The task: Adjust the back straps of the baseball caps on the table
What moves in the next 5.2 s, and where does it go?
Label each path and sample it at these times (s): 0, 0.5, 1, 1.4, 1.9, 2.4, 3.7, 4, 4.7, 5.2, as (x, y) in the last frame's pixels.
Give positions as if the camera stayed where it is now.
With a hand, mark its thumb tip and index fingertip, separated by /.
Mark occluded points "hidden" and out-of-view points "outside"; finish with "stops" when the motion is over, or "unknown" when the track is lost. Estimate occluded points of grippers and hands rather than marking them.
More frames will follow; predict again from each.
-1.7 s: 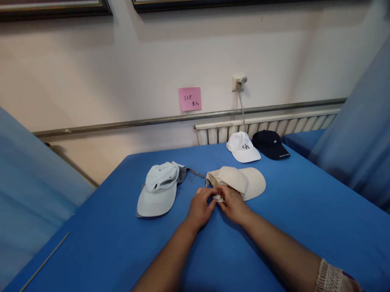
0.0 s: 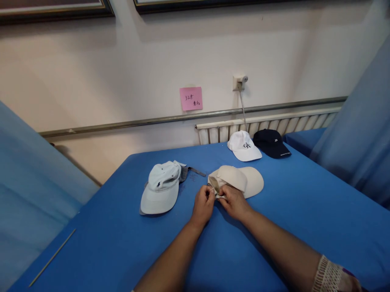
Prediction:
beige baseball cap: (236, 180) (236, 180) (237, 179) (238, 178) (220, 182) (209, 183) (162, 180) (160, 187) stops
white CK baseball cap: (244, 146) (244, 146) (244, 146) (244, 146) (244, 146) (244, 146) (244, 146) (244, 146) (244, 146) (235, 152)
left hand: (213, 189)/(213, 194) (216, 196)/(217, 192) (202, 192)/(203, 189) (226, 208)/(227, 197) (200, 186)/(204, 180) (188, 184)/(194, 174) (141, 198)/(140, 196) (132, 208)/(125, 205) (228, 200)/(233, 198) (218, 186)/(216, 182)
right hand: (222, 198)/(220, 198) (221, 199)/(219, 194) (221, 197)/(220, 195) (221, 198)/(220, 191) (248, 174)/(246, 170) (236, 178)/(233, 180) (219, 195)/(216, 195) (222, 191)/(221, 191) (248, 158)/(249, 156) (252, 166)/(255, 164)

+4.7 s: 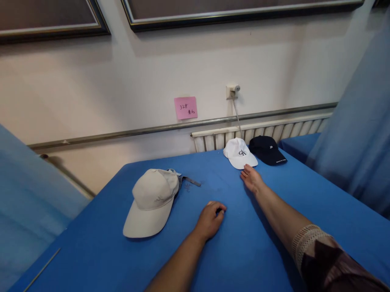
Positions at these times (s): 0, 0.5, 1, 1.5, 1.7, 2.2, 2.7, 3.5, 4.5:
white CK baseball cap: (239, 153) (230, 161) (230, 205) (235, 193) (235, 193) (235, 194) (235, 192) (231, 198) (213, 174)
left hand: (223, 213)/(229, 212) (213, 199)/(212, 193) (202, 201)/(198, 193) (228, 231)/(232, 219) (227, 225)/(227, 222) (219, 207)/(216, 210) (218, 213)/(221, 207) (205, 203)/(205, 202) (213, 201)/(213, 197)
right hand: (244, 166)/(246, 165) (249, 176)/(252, 173) (248, 197)/(244, 190) (227, 200)/(226, 199) (225, 203)/(224, 202) (219, 226)/(219, 215) (222, 213)/(223, 211) (257, 184)/(261, 181) (226, 213)/(221, 207)

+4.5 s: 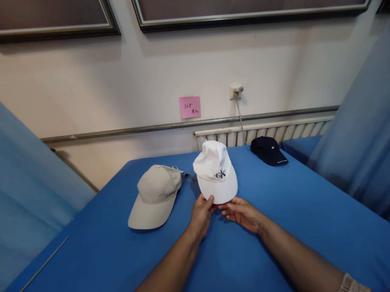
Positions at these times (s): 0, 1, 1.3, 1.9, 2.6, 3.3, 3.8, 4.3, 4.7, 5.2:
white CK baseball cap: (215, 171) (154, 187) (155, 189) (158, 191) stops
dark navy baseball cap: (268, 150) (268, 150) (268, 150) (268, 150) (269, 148) (228, 185) (231, 183) stops
left hand: (215, 196)/(215, 192) (134, 213)/(132, 211) (132, 210)/(123, 208) (160, 208)/(153, 200) (224, 202)/(227, 201) (198, 190)/(206, 190) (211, 195)/(210, 190) (215, 196)/(214, 192) (220, 208)/(220, 204) (216, 200)/(213, 199)
right hand: (227, 207)/(222, 202) (231, 201)/(229, 199) (231, 200)/(229, 198) (252, 181)/(255, 178) (275, 158)/(280, 158) (258, 184)/(259, 182) (225, 208)/(217, 202) (225, 203)/(219, 192) (226, 208)/(218, 195) (227, 203)/(222, 193)

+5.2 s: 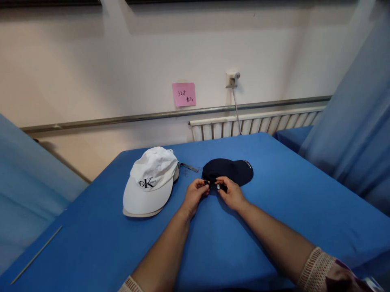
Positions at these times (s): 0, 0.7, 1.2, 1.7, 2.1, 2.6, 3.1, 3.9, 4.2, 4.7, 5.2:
dark navy baseball cap: (227, 172) (227, 173) (227, 173) (227, 173) (228, 173) (226, 170) (216, 173) (221, 158) (218, 163) (185, 141) (151, 168)
left hand: (210, 187)/(206, 186) (217, 192)/(218, 189) (213, 189)/(214, 191) (208, 185)/(210, 185) (215, 192)/(216, 189) (195, 178)/(197, 181) (199, 180)/(201, 177) (188, 177)/(195, 176) (219, 184)/(219, 181) (183, 167)/(180, 164) (128, 195)/(126, 192)
right hand: (220, 190)/(215, 180) (219, 192)/(214, 185) (214, 196)/(212, 187) (215, 192)/(214, 189) (216, 192)/(214, 187) (219, 187)/(219, 183) (232, 179)/(231, 173) (244, 168)/(245, 166) (227, 178)/(229, 178) (220, 186)/(218, 185) (220, 189)/(219, 188)

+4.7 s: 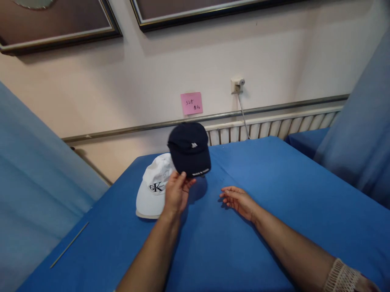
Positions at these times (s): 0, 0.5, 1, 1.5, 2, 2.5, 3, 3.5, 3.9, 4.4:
dark navy baseball cap: (190, 148) (161, 173) (156, 176) stops
left hand: (188, 173)/(185, 170) (142, 196)/(140, 193) (136, 210)/(135, 210) (198, 219)/(196, 216) (181, 157)/(197, 182) (185, 152)/(194, 170) (188, 154)/(196, 171) (193, 161)/(200, 177) (186, 182)/(184, 180) (163, 185)/(168, 183)
right hand: (224, 192)/(223, 191) (225, 194)/(224, 193) (225, 193)/(224, 192) (230, 197)/(230, 195) (291, 146)/(263, 167) (245, 142)/(239, 160) (243, 143)/(238, 161) (239, 150)/(234, 166) (223, 182)/(221, 194) (224, 183)/(225, 192)

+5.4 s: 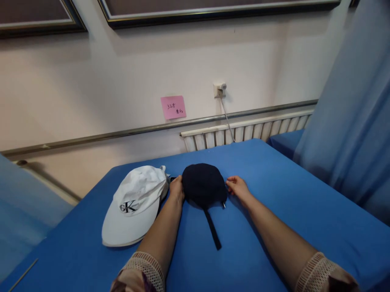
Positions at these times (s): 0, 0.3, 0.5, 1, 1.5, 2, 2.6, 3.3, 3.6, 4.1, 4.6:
dark navy baseball cap: (204, 183) (202, 186) (204, 190) (203, 189) (202, 192) (198, 192) (198, 190) (192, 189) stops
right hand: (225, 182)/(227, 181) (224, 191)/(225, 190) (227, 197)/(226, 195) (219, 203)/(220, 199) (218, 208)/(220, 207) (216, 206)/(219, 208) (213, 212)/(211, 210) (215, 207)/(219, 209) (210, 205)/(213, 206) (207, 208)/(209, 202) (211, 208)/(206, 205)

